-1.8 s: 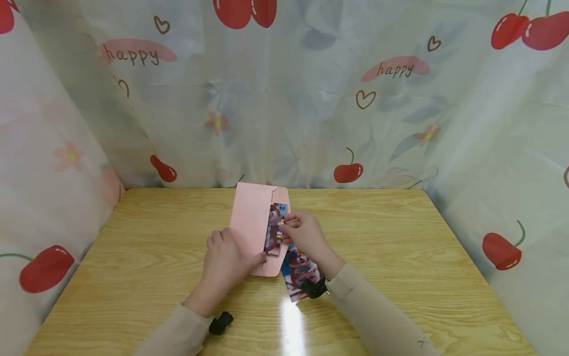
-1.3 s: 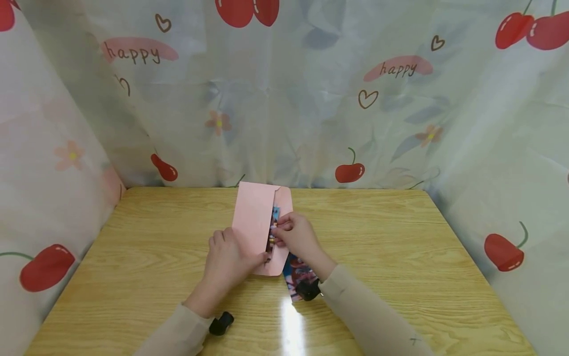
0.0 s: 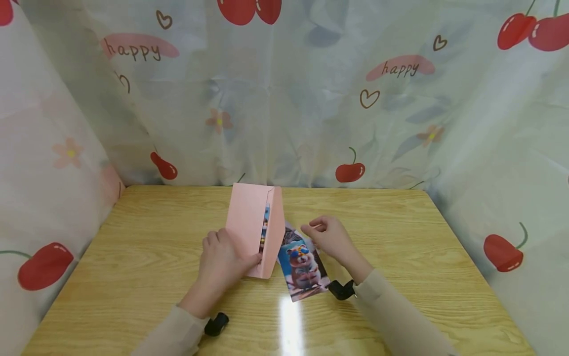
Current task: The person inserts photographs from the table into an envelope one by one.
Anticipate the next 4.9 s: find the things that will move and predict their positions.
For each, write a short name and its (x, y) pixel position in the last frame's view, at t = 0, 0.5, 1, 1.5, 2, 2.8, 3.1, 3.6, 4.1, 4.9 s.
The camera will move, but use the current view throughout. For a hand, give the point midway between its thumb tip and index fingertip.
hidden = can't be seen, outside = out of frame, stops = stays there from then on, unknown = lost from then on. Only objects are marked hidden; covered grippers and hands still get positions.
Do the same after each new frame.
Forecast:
photo of bear in sunglasses: (303, 270) (303, 270) (305, 268) (306, 267) (306, 267) (308, 260) (309, 248) (315, 233) (321, 215) (323, 199)
right hand: (304, 224) (309, 242) (309, 248) (309, 249) (309, 249) (314, 237) (319, 232) (328, 222) (335, 211) (336, 201)

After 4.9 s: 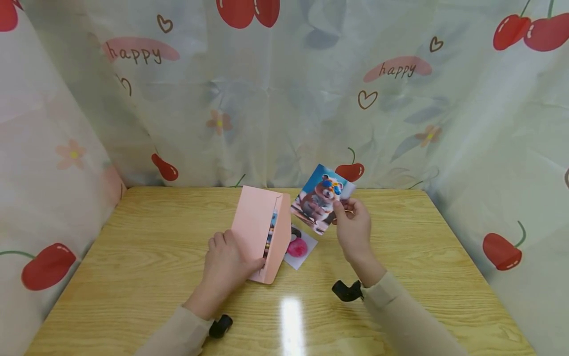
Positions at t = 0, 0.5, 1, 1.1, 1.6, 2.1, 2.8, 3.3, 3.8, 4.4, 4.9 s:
photo of bear in sunglasses: (322, 199) (305, 205) (297, 210) (295, 211) (284, 223) (282, 231) (279, 230) (279, 234) (275, 238) (270, 237) (261, 236)
right hand: (335, 201) (318, 205) (309, 211) (307, 212) (295, 222) (292, 225) (290, 221) (287, 225) (279, 226) (278, 221) (291, 212)

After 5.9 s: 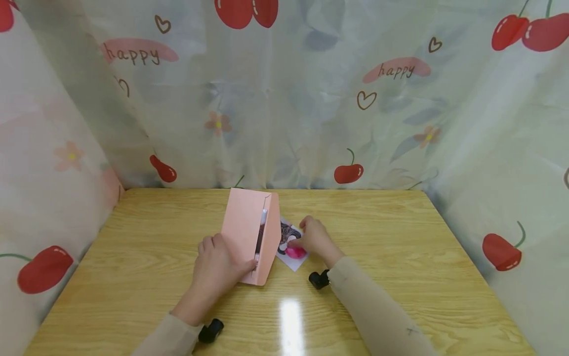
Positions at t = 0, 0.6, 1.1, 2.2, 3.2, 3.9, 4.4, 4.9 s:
photo of cat with pink flower: (291, 244) (289, 242) (288, 244) (307, 233) (304, 213) (301, 199) (289, 204) (282, 213)
right hand: (294, 233) (294, 235) (295, 235) (323, 223) (320, 208) (320, 200) (306, 202) (295, 211)

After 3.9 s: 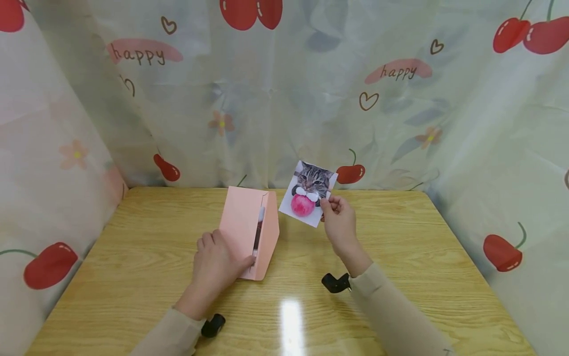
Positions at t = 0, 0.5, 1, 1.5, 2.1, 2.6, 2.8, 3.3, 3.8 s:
photo of cat with pink flower: (309, 194) (295, 196) (283, 208) (273, 222) (269, 226) (270, 229) (268, 232) (263, 232) (251, 237)
right hand: (322, 199) (309, 202) (297, 211) (287, 222) (279, 223) (279, 224) (272, 227) (268, 231) (296, 224)

